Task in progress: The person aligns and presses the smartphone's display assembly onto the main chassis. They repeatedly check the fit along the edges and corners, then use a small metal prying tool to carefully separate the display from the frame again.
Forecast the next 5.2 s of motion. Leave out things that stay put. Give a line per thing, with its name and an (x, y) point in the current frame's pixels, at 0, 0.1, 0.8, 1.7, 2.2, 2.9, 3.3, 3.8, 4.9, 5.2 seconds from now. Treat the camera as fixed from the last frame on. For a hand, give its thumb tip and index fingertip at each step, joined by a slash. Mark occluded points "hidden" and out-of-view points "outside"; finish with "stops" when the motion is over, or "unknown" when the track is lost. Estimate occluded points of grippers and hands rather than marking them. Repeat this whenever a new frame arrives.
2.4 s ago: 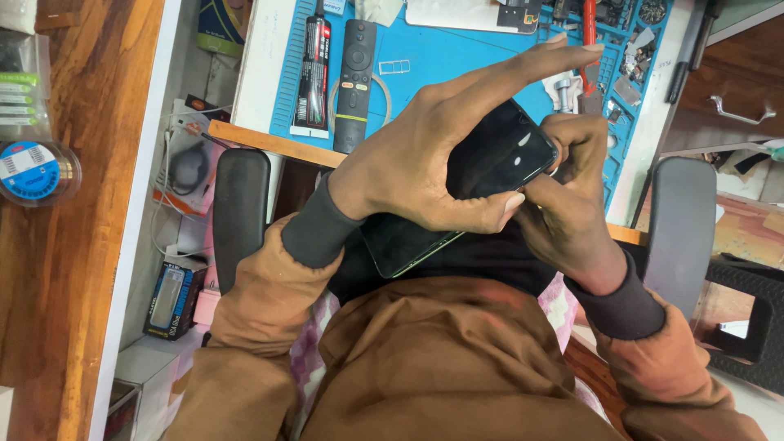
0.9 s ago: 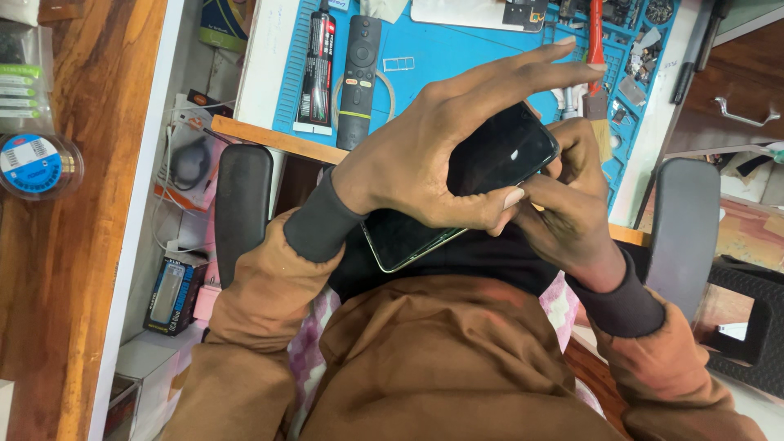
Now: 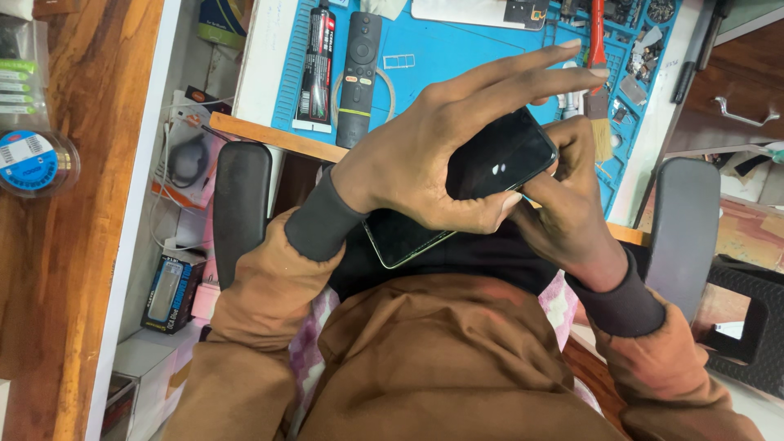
black smartphone display assembly: (461, 184) (460, 185) (461, 184) (458, 181) (449, 190) (449, 191) (450, 187) (451, 186) (474, 147) (480, 148)
silver-green smartphone back housing: (467, 195) (467, 195) (467, 194) (466, 198) (465, 209) (463, 213) (462, 214) (464, 211) (482, 161) (483, 159)
left hand: (494, 198)/(572, 98) (494, 202)/(571, 95) (495, 208)/(567, 90) (494, 197)/(567, 84) (504, 165)/(543, 94) (496, 143)/(536, 103) (495, 142)/(536, 106) (495, 142)/(535, 101) (518, 114)/(526, 36) (529, 113)/(526, 33)
right hand: (488, 199)/(498, 177) (489, 198)/(500, 176) (487, 200)/(501, 186) (477, 218)/(492, 201) (478, 211)/(485, 197) (475, 225)/(484, 206) (478, 227)/(483, 207) (482, 231)/(486, 205) (529, 209)/(534, 124) (500, 214)/(521, 132)

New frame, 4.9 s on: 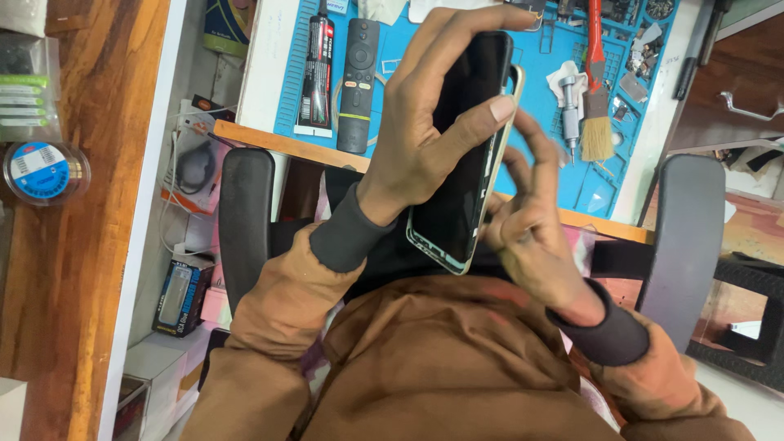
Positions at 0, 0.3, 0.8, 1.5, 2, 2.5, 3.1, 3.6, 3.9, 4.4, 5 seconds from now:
black smartphone display assembly: (463, 149) (469, 150) (472, 148) (482, 149) (475, 160) (444, 158) (452, 165) (449, 157) (458, 164) (453, 172) (461, 163)
silver-green smartphone back housing: (472, 163) (475, 160) (479, 155) (488, 156) (481, 162) (448, 161) (456, 165) (456, 156) (469, 159) (456, 170) (463, 165)
left hand: (504, 116)/(510, 38) (516, 113)/(511, 35) (517, 123)/(503, 20) (535, 122)/(522, 24) (502, 82)/(522, 32) (486, 98)/(481, 78) (502, 133)/(490, 86) (488, 162)/(455, 115) (494, 186)/(458, 87) (523, 202)/(449, 113) (524, 149)/(472, 62)
right hand: (521, 209)/(527, 123) (493, 214)/(514, 132) (486, 209)/(516, 127) (497, 202)/(527, 131) (487, 201)/(509, 128) (468, 206)/(491, 131) (483, 184)/(481, 167) (482, 199)/(490, 180) (493, 207)/(505, 180) (482, 213)/(485, 204) (503, 187)/(493, 179)

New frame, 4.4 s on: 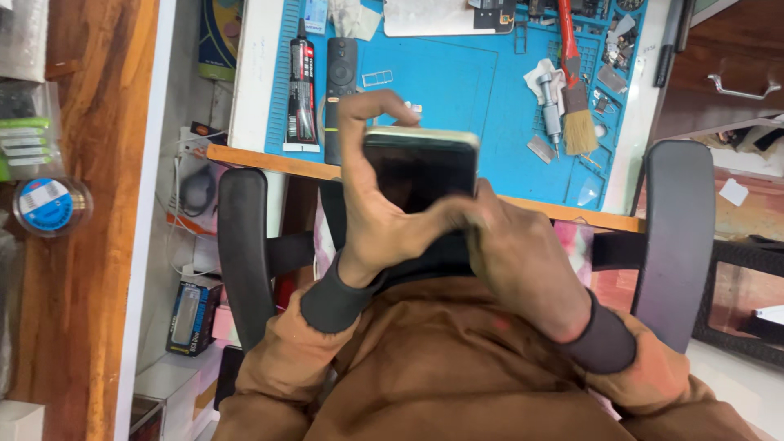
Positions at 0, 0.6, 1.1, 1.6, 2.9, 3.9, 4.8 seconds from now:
black smartphone display assembly: (423, 178) (421, 169) (444, 166) (429, 173) (412, 171) (414, 214) (414, 181)
silver-green smartphone back housing: (425, 175) (424, 170) (447, 169) (432, 177) (448, 178) (443, 231) (435, 202)
left hand: (485, 202)/(407, 123) (481, 151)/(418, 74) (492, 149)/(460, 85) (482, 159)/(471, 86) (469, 170)/(442, 66) (467, 216)/(493, 152) (467, 175)/(501, 110)
right hand: (459, 215)/(462, 206) (477, 188)/(468, 181) (471, 190)/(460, 185) (451, 212)/(494, 105) (461, 216)/(498, 139) (459, 231)/(494, 214) (453, 196)/(453, 190)

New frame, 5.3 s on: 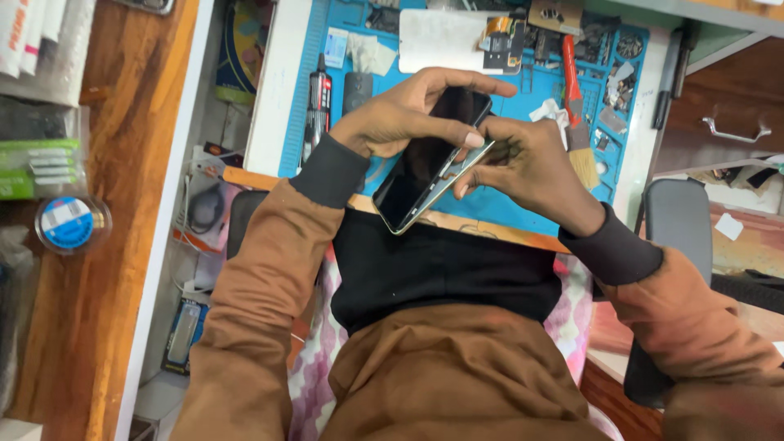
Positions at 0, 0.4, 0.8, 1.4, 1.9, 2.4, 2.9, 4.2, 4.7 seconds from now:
black smartphone display assembly: (431, 159) (436, 147) (431, 135) (428, 132) (430, 133) (435, 130) (435, 142) (424, 149) (427, 152)
silver-green smartphone back housing: (447, 178) (453, 164) (450, 153) (446, 149) (447, 150) (450, 147) (449, 155) (435, 168) (434, 171)
left hand: (474, 147)/(508, 97) (479, 137)/(518, 77) (471, 127)/(510, 55) (463, 128)/(502, 66) (469, 131)/(504, 69) (481, 117)/(506, 62) (431, 187)/(494, 93) (460, 89)/(476, 91) (462, 95)/(485, 102)
right hand: (462, 170)/(464, 159) (467, 158)/(473, 151) (459, 161)/(461, 143) (456, 158)/(457, 143) (456, 159)/(454, 144) (461, 150)/(459, 143) (460, 155)/(460, 148) (449, 166)/(450, 163) (456, 169)/(448, 164)

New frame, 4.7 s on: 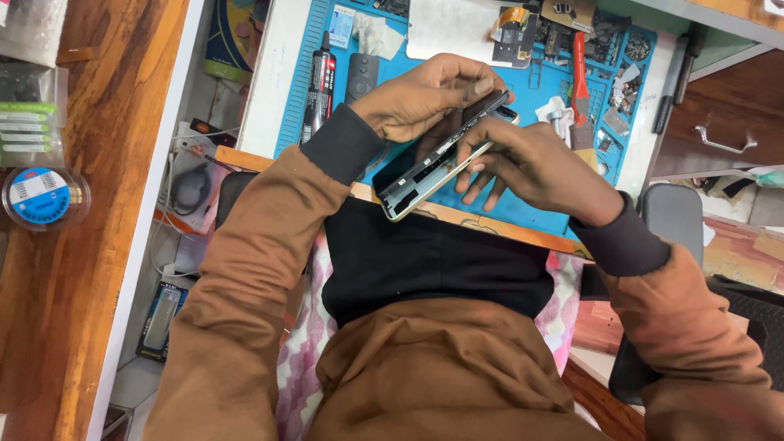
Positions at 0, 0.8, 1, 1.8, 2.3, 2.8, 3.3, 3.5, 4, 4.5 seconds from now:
black smartphone display assembly: (440, 143) (441, 142) (440, 139) (439, 140) (442, 135) (449, 133) (456, 136) (455, 135) (455, 131) (449, 130)
silver-green smartphone back housing: (450, 164) (451, 162) (449, 158) (456, 150) (454, 149) (465, 145) (473, 147) stops
left hand: (486, 86)/(505, 96) (485, 86)/(502, 89) (487, 81)/(505, 91) (482, 78)/(507, 83) (488, 67)/(511, 67) (480, 60)/(495, 55) (498, 118)/(501, 73) (497, 106)/(504, 68) (496, 94)/(506, 61) (491, 91)/(506, 60)
right hand: (473, 164)/(464, 158) (477, 154)/(466, 151) (473, 153)/(464, 145) (478, 145)/(460, 141) (464, 160)/(454, 139) (464, 162)/(466, 135) (462, 164)/(477, 131) (464, 168)/(478, 132) (467, 168)/(474, 133) (467, 174)/(476, 145)

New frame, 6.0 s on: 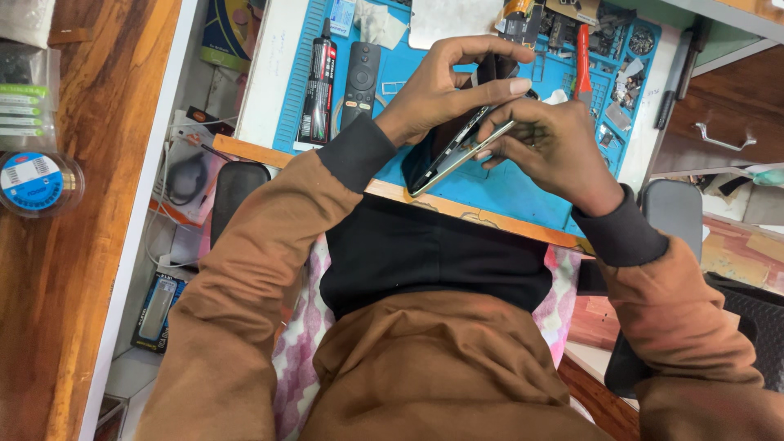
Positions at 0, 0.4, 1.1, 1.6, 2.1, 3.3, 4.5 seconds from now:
left hand: (516, 92)/(528, 61) (518, 94)/(529, 66) (519, 98)/(530, 70) (521, 102)/(532, 73) (517, 102)/(530, 73) (518, 106)/(527, 88) (525, 93)/(527, 51)
right hand: (492, 140)/(487, 132) (495, 146)/(486, 140) (499, 158)/(491, 148) (500, 152)/(485, 142) (498, 152)/(486, 146) (492, 151)/(477, 146) (499, 145)/(492, 138)

